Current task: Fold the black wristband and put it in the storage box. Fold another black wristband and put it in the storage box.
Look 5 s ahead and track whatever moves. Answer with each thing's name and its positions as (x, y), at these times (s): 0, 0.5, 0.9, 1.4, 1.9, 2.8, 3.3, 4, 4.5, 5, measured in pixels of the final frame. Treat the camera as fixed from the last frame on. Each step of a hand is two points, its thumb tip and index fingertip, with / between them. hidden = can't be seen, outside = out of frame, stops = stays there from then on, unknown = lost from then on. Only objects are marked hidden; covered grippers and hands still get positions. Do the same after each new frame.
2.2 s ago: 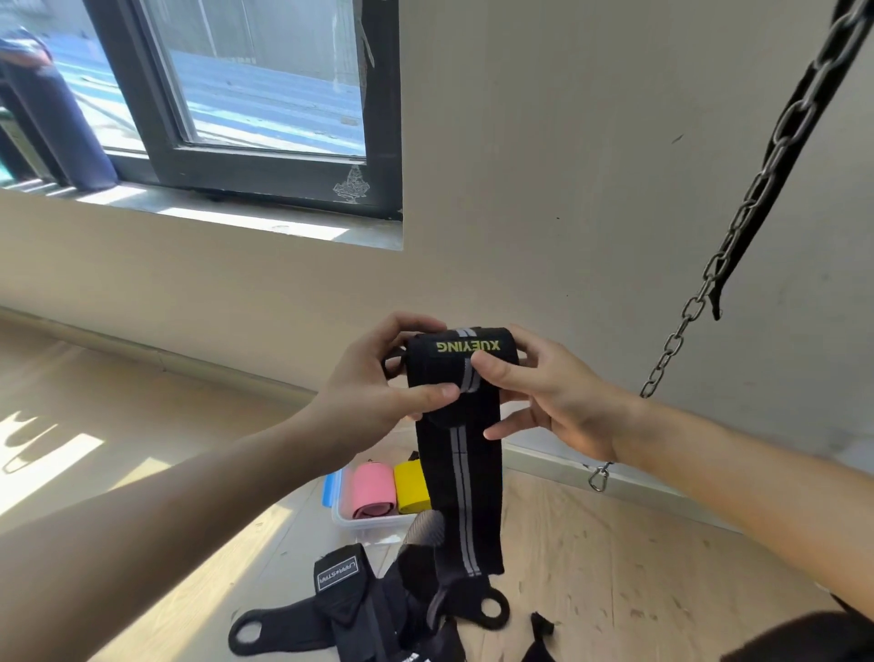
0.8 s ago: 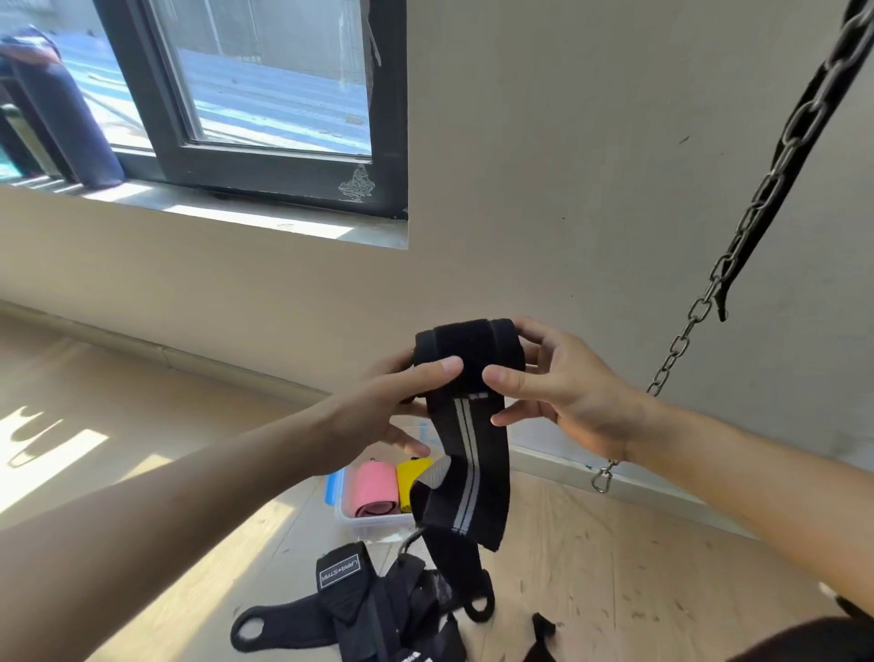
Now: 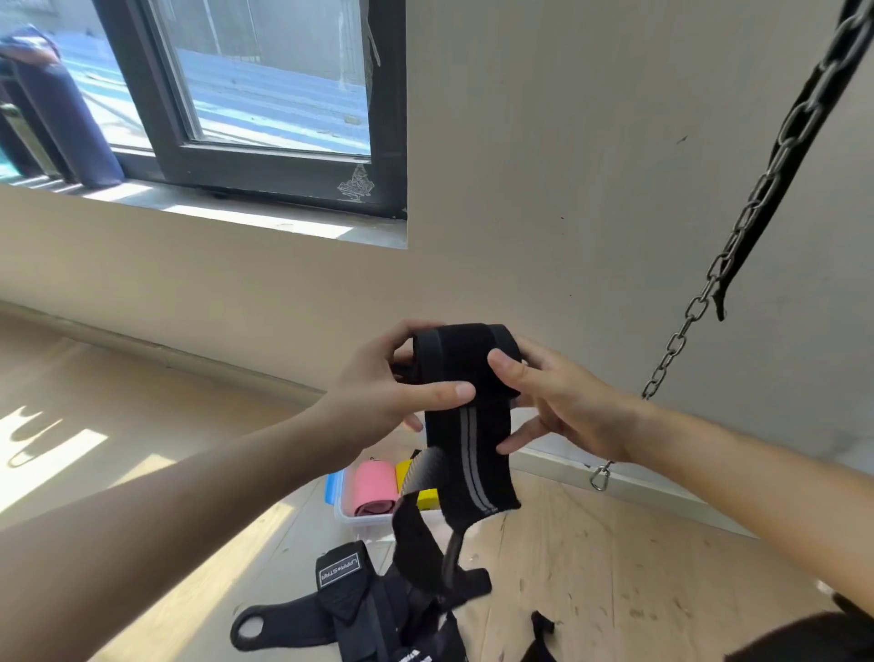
black wristband with grey stripes: (466, 399) (482, 380) (496, 357) (470, 384) (467, 400) (456, 406) (432, 419) (455, 462) (456, 470) (459, 474)
black wrist strap with thumb hole: (421, 539) (448, 512) (420, 520) (431, 569) stops
left hand: (472, 397)/(456, 339) (468, 431)/(447, 394) (424, 428)/(435, 432) (457, 348)/(471, 358) (461, 402)/(456, 354) (454, 426)/(434, 378) (444, 414)/(432, 403) (472, 457)/(443, 447) (458, 485)/(460, 449) (459, 489)/(470, 469)
right hand: (486, 357)/(462, 345) (495, 354)/(487, 321) (503, 353)/(506, 323) (489, 391)/(481, 338) (480, 363)/(464, 356) (484, 397)/(474, 357) (447, 397)/(449, 392) (480, 507)/(482, 461) stops

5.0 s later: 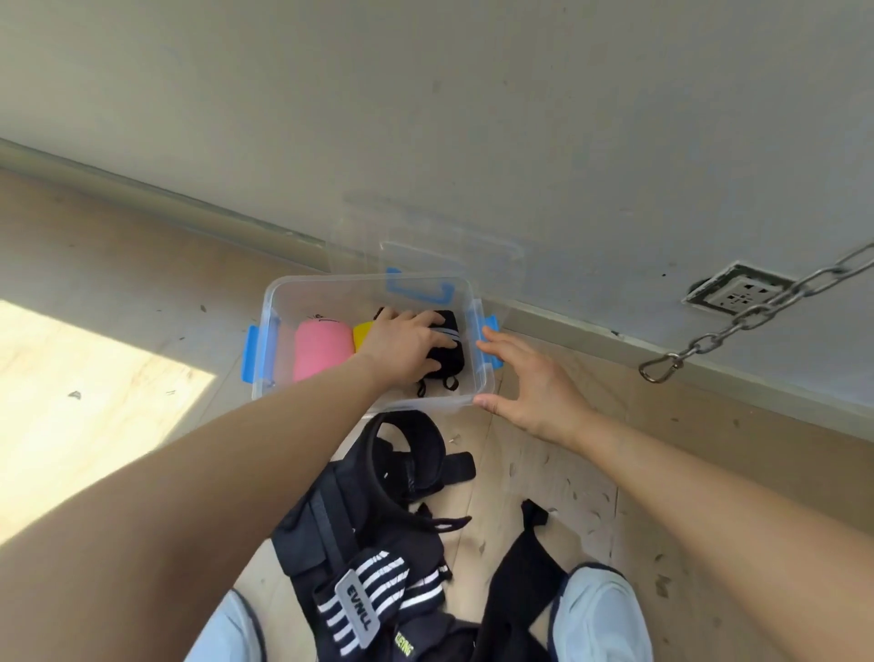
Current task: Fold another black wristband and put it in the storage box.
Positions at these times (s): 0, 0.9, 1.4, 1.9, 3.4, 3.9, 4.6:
black wrist strap with thumb hole: (404, 460) (421, 467) (438, 441) (547, 436) (638, 556) stops
black Lara Star wristband: (300, 525) (300, 525) (300, 525) (282, 481) (420, 542) (539, 553) outside
left hand: (440, 363)/(457, 336) (413, 509)/(418, 481) (353, 612)/(373, 548) (303, 473)/(260, 430) (402, 487)/(411, 451) (440, 523)/(459, 508) (466, 528)/(492, 506)
right hand: (474, 398)/(477, 339) (434, 515)/(430, 494) (455, 516)/(423, 458) (435, 490)/(449, 466) (433, 454)/(405, 395) (613, 321)/(587, 199) (645, 452)/(608, 401)

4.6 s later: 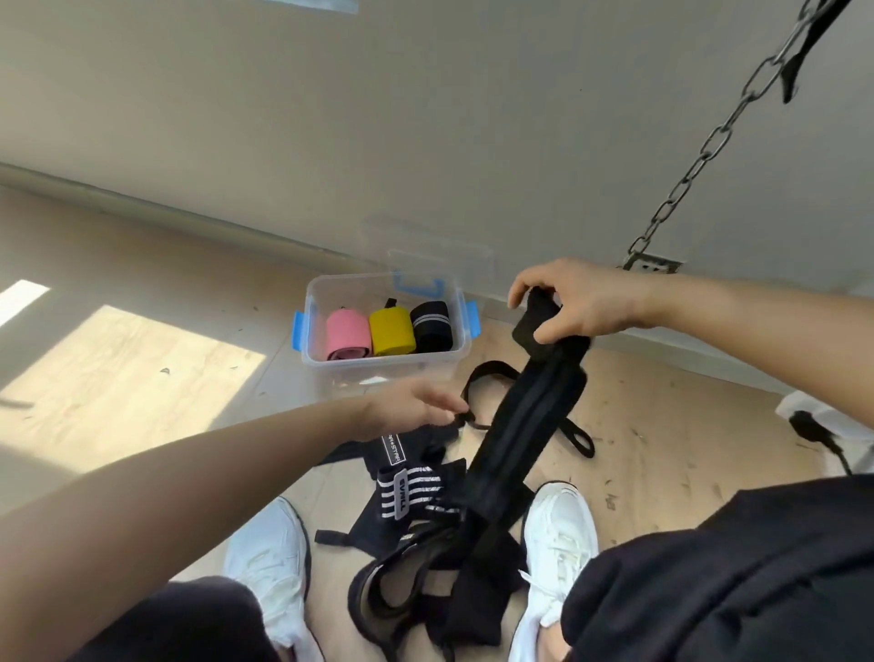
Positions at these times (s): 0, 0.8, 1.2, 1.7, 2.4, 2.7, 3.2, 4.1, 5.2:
black Lara Star wristband: (533, 403) (527, 391) (543, 313) (508, 319) (533, 291) (513, 341) (477, 363) (459, 350) (487, 370)
black Lara Star wristband: (399, 453) (416, 406) (398, 316) (408, 347) (369, 307) (358, 324) (347, 338) (359, 322) (409, 340)
left hand: (447, 418)/(466, 409) (410, 371)/(411, 376) (403, 256)/(408, 266) (427, 259)/(435, 271) (374, 275)/(386, 281) (373, 276)/(392, 283) (397, 285)/(415, 303) (405, 313)/(397, 297) (412, 324)/(412, 320)
right hand: (537, 337)/(517, 313) (514, 324)/(534, 325) (522, 229)/(514, 236) (463, 232)/(435, 239) (501, 218)/(485, 215) (464, 273)/(477, 307) (422, 315)/(462, 326) (417, 308)/(435, 305) (483, 335)/(483, 330)

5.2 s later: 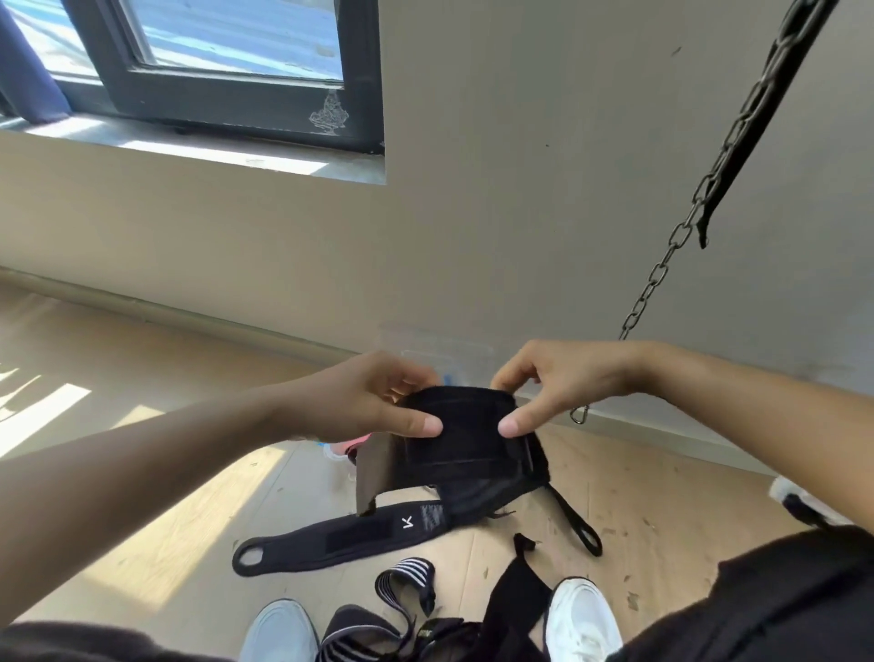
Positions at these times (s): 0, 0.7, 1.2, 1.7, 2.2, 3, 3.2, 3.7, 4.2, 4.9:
black Lara Star wristband: (498, 457) (515, 445) (525, 454) (485, 492) (452, 472) stops
black Lara Star wristband: (437, 434) (427, 410) (442, 406) (425, 414) (443, 394) (434, 335) (444, 347) (447, 369) (429, 358) (435, 355)
left hand: (437, 420)/(435, 417) (415, 394)/(410, 397) (396, 406)/(396, 403) (428, 379)/(425, 383) (423, 311)/(393, 311) (417, 232)/(423, 246) (422, 259)/(427, 258) (428, 288)/(434, 292) (413, 277)/(418, 285) (421, 288)/(423, 294)
right hand: (494, 428)/(493, 424) (500, 404)/(514, 387) (510, 372)/(536, 366) (491, 390)/(479, 374) (459, 348)/(452, 321) (443, 238)/(439, 247) (445, 256)/(438, 257) (450, 278)/(444, 289) (433, 291)/(424, 280) (444, 294)/(438, 284)

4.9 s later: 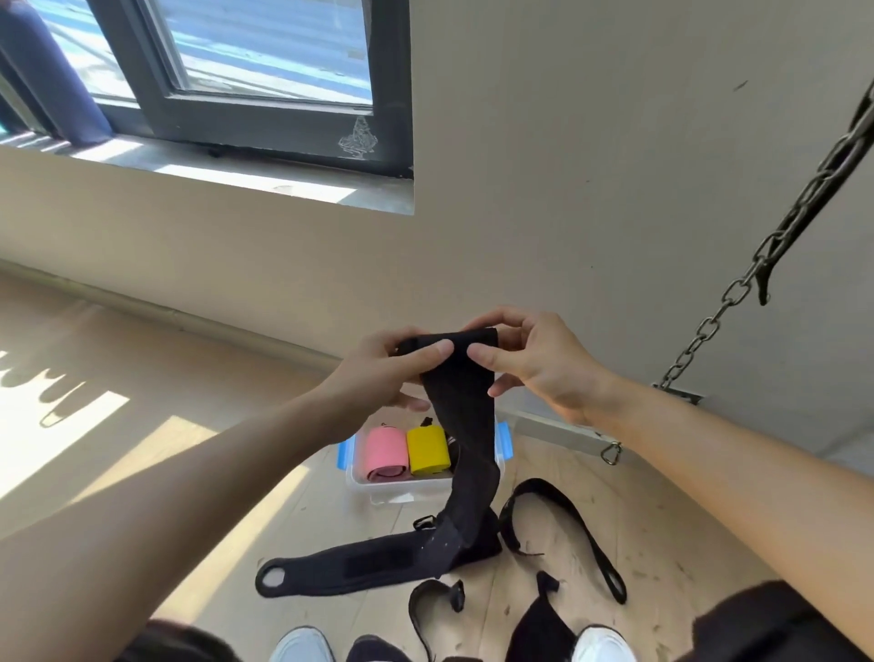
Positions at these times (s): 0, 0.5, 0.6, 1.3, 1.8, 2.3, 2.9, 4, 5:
black Lara Star wristband: (478, 538) (478, 538) (478, 538) (478, 538) (478, 538) (478, 538) (468, 541) (454, 555) (426, 518)
black Lara Star wristband: (462, 416) (453, 418) (452, 418) (455, 417) (454, 411) (449, 400) (456, 393) (462, 409) (456, 403)
left hand: (448, 346)/(450, 348) (440, 367)/(439, 347) (438, 369)/(439, 343) (448, 347)/(448, 338) (447, 354)/(443, 325) (443, 331)/(444, 332) (447, 348)/(439, 317) (449, 347)/(431, 303) (453, 349)/(449, 329)
right hand: (472, 351)/(466, 339) (463, 335)/(454, 346) (461, 343)/(452, 348) (463, 357)/(456, 314) (466, 334)/(455, 329) (464, 346)/(459, 301) (471, 324)/(456, 320) (467, 331)/(457, 316) (464, 339)/(454, 325)

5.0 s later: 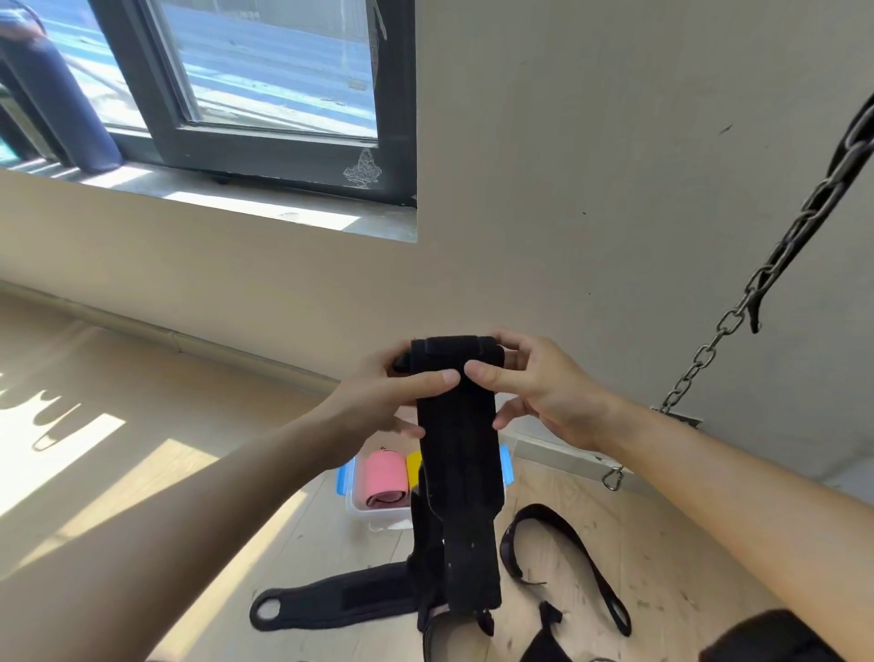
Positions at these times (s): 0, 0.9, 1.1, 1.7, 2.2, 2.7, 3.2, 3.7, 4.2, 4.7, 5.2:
black Lara Star wristband: (430, 546) (428, 533) (459, 532) (409, 523) (488, 494) (414, 494) (461, 466) (458, 440) (459, 435) (444, 407) (465, 391)
black Lara Star wristband: (460, 430) (457, 408) (456, 407) (457, 406) (458, 384) (456, 384) (458, 363) (456, 357) stops
left hand: (459, 376)/(453, 355) (448, 391)/(446, 331) (451, 378)/(442, 330) (456, 380)/(450, 345) (451, 377)/(457, 356) (456, 387)/(448, 345) (458, 382)/(459, 351) (452, 379)/(452, 345) (458, 411)/(450, 344) (455, 369)/(450, 349) (460, 395)/(437, 318)
right hand: (469, 367)/(458, 352) (477, 357)/(458, 346) (476, 363)/(458, 344) (471, 360)/(450, 357) (472, 382)/(462, 337) (473, 356)/(455, 354) (474, 365)/(458, 345) (470, 400)/(459, 338) (470, 377)/(466, 333) (466, 398)/(464, 320) (471, 359)/(460, 341)

